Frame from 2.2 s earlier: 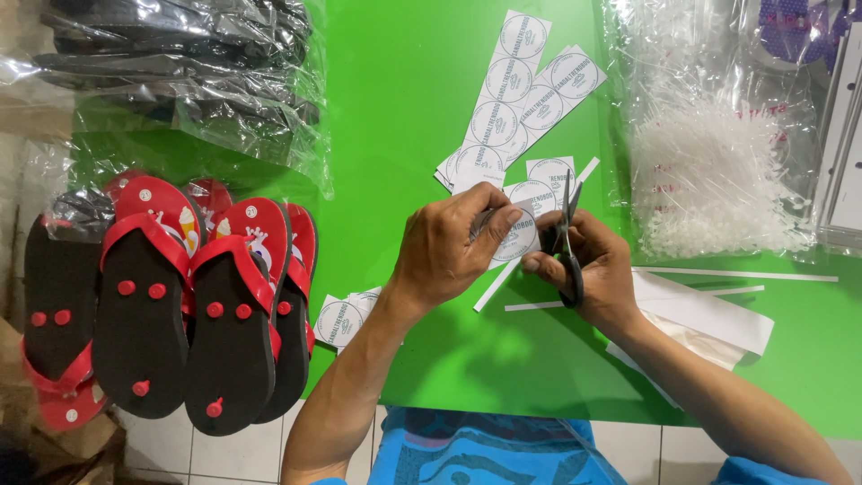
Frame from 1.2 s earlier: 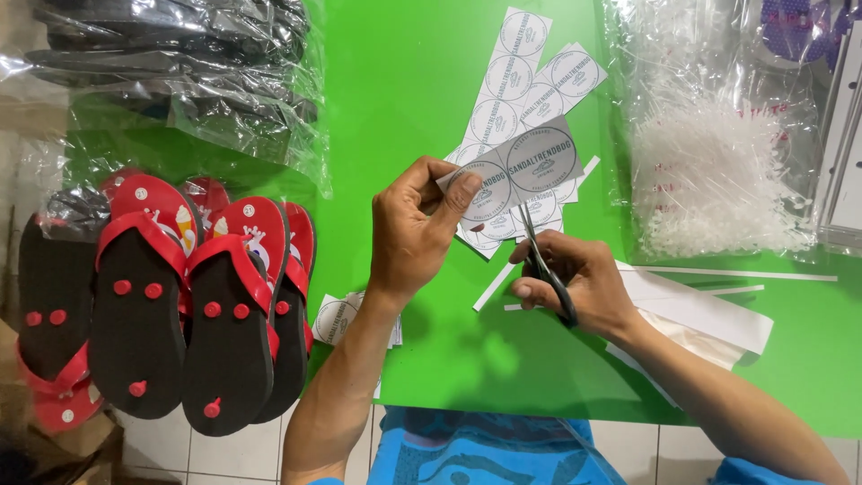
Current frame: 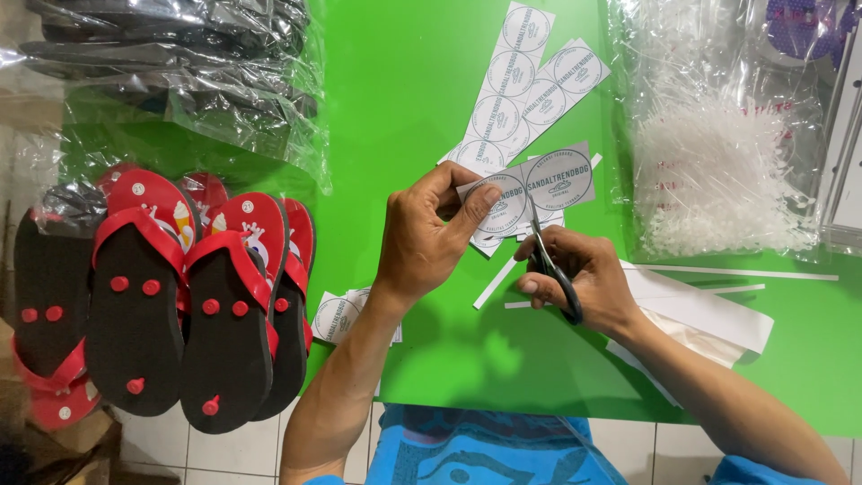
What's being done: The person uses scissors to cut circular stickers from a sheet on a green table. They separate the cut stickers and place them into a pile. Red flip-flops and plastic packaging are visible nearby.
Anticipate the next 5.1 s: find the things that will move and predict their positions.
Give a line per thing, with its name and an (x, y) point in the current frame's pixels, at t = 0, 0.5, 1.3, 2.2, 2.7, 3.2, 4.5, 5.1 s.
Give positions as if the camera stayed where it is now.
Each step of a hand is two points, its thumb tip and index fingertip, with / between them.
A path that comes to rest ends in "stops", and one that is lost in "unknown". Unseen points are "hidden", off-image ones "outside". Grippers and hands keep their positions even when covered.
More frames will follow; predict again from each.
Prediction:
short sticker sheet piece: (525, 190) (526, 190) (527, 188) (527, 186) (530, 192) (533, 194) (525, 209) (527, 208)
left hand: (494, 193)/(486, 204) (494, 193)/(486, 204) (493, 193)/(487, 203) (492, 192)/(487, 203) (498, 195)/(493, 205) (499, 195)/(493, 208) (507, 199)/(503, 214) (512, 203)/(507, 217)

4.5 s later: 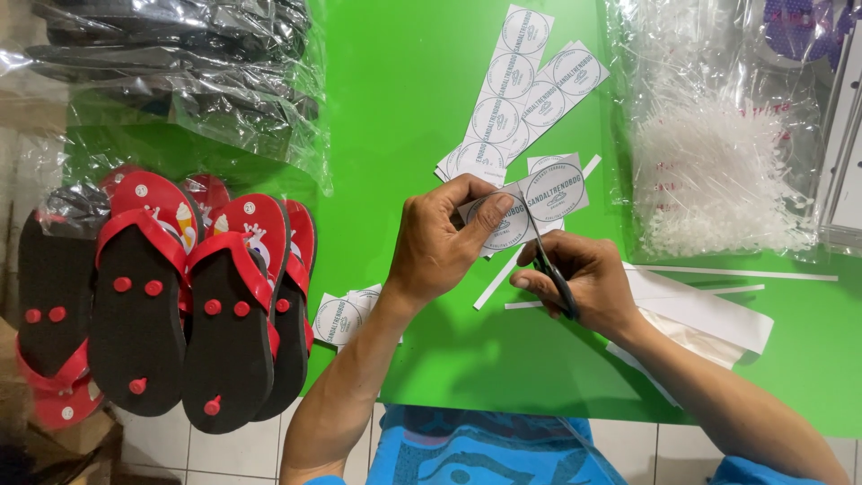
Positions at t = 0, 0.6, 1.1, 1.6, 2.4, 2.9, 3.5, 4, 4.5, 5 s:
black-handled scissors: (547, 264) (547, 260) (548, 257) (549, 257) (560, 244) (602, 213) (514, 208) (501, 199) (560, 251) (554, 279)
short sticker sheet piece: (524, 209) (526, 209) (508, 223) (508, 223) (479, 207) (486, 230) (474, 236) (475, 235) (483, 239) (483, 239)
left hand: (506, 199)/(503, 214) (511, 203)/(507, 218) (513, 205)/(509, 219) (512, 204)/(508, 218) (488, 187)/(483, 205) (493, 222)/(484, 206) (464, 230)/(461, 212) (464, 229)/(462, 213) (474, 208)/(462, 164) (479, 208)/(474, 170)
right hand: (513, 281)/(521, 264) (515, 278)/(522, 262) (515, 276)/(521, 260) (516, 274)/(522, 258) (521, 258)/(530, 239) (552, 218)/(569, 197) (506, 217)/(514, 178) (499, 216)/(501, 174) (567, 265)/(556, 228) (574, 300)/(552, 257)

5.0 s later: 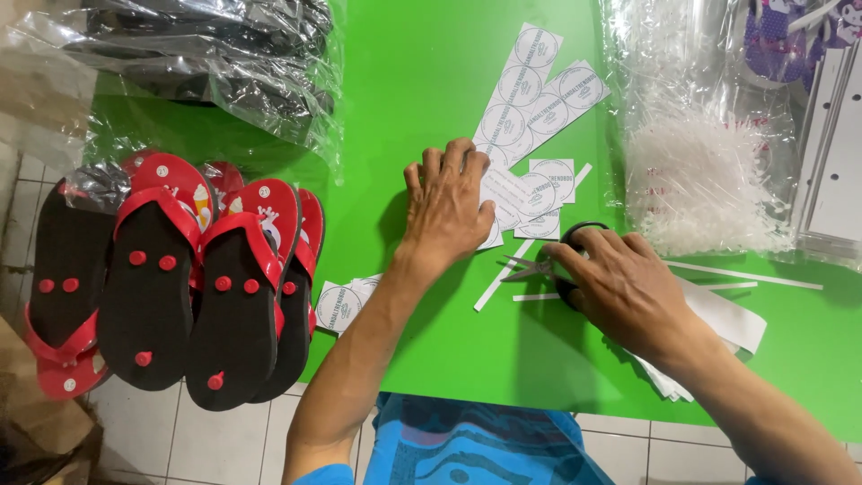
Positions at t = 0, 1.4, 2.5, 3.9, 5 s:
stack of cut square stickers: (527, 197) (512, 181) (497, 218) (491, 221) (482, 193)
left hand: (484, 204)/(480, 169) (487, 191)/(499, 137) (474, 249)/(466, 199) (469, 249)/(463, 201) (482, 212)/(467, 164)
right hand: (572, 294)/(552, 252) (509, 185)/(504, 150) (520, 245)/(515, 187) (489, 253)/(493, 201) (488, 210)/(485, 166)

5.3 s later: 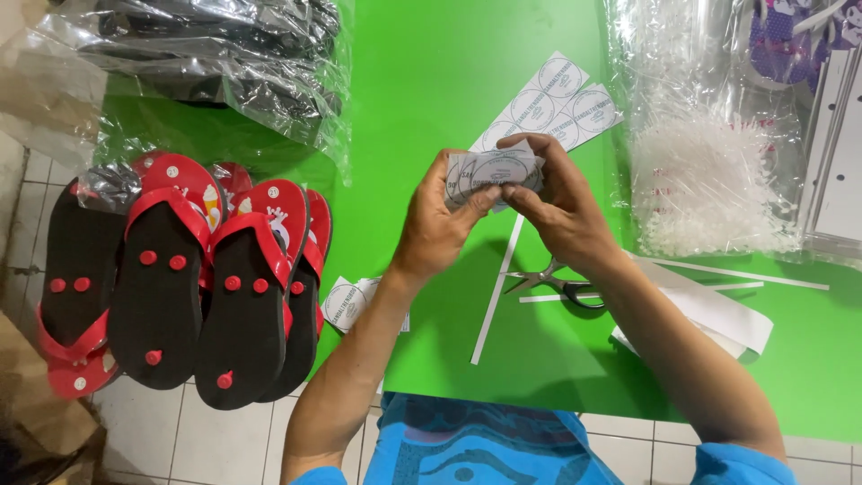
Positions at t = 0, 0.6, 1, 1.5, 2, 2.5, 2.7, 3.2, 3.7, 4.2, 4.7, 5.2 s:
stack of cut square stickers: (493, 175) (491, 199) (485, 210) (477, 210) (476, 215) (470, 211) (459, 193) (353, 305) (336, 315) (340, 316) (360, 305) (360, 305)
long strip of circular stickers: (525, 115) (525, 115) (525, 115) (525, 115) (525, 115) (525, 115) (525, 115) (525, 115) (525, 115) (525, 115) (525, 115) (511, 147)
single square sticker: (376, 369) (376, 369) (376, 369) (376, 369) (376, 369) (376, 369) (376, 369) (376, 369) (374, 364) (367, 376) (382, 312) hidden
left hand: (497, 188)/(487, 163) (493, 194)/(501, 168) (479, 173)/(524, 164) (466, 173)/(519, 169) (466, 173)/(494, 161) (480, 188)/(489, 156) (490, 199)/(502, 165) (309, 212)/(337, 161) (341, 397)/(353, 366) (330, 397)/(337, 397) (360, 337)/(368, 326) (470, 243)/(447, 211)
right hand: (503, 193)/(501, 144) (482, 256)/(481, 154) (485, 258)/(484, 156) (486, 250)/(474, 156) (481, 254)/(470, 164) (487, 267)/(471, 149) (492, 201)/(470, 148) (392, 283)/(387, 277) (377, 304)/(361, 286) (380, 295)/(372, 274) (511, 175)/(503, 146) (509, 175)/(475, 129)

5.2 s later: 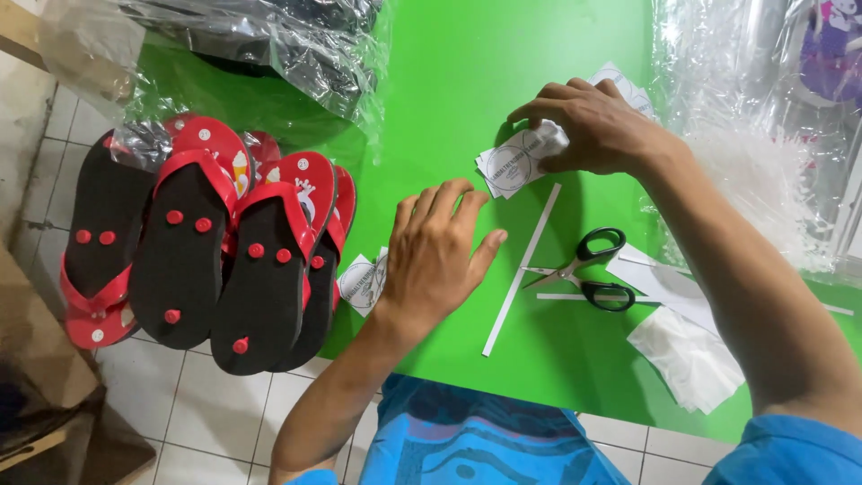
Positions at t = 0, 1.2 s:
long strip of circular stickers: (545, 141) (526, 124)
left hand: (502, 233)/(481, 199) (487, 150)/(464, 98)
right hand: (543, 170)/(513, 120) (580, 101)/(568, 99)

